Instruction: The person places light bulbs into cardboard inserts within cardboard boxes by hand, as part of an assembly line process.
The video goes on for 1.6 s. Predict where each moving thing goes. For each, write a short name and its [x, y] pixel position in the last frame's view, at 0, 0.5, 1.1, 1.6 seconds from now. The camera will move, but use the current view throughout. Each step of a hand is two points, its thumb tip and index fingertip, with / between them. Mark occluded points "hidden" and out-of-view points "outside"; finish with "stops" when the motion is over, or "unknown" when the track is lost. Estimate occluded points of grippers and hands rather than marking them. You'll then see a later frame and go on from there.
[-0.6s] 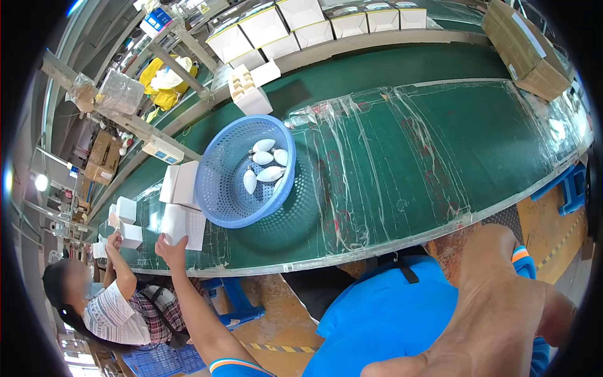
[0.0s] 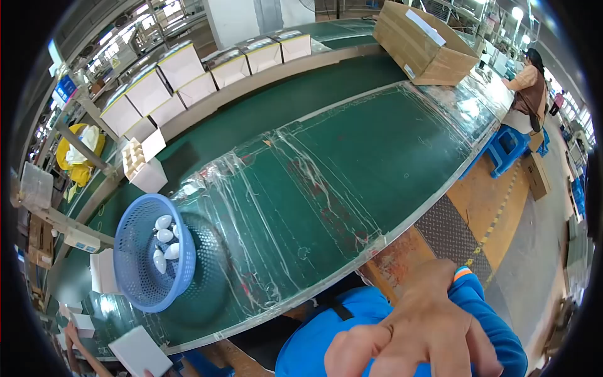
closed white cardboard box: [140, 352] [269, 271] [257, 270] [269, 265]
left hand: [146, 370]/[138, 373] [257, 299]/[210, 271] [275, 280]/[256, 260] [296, 282]/[242, 249]
right hand: [497, 366]/outside [315, 298]/[306, 287] [284, 267]/[285, 257] [292, 264]/[278, 253]

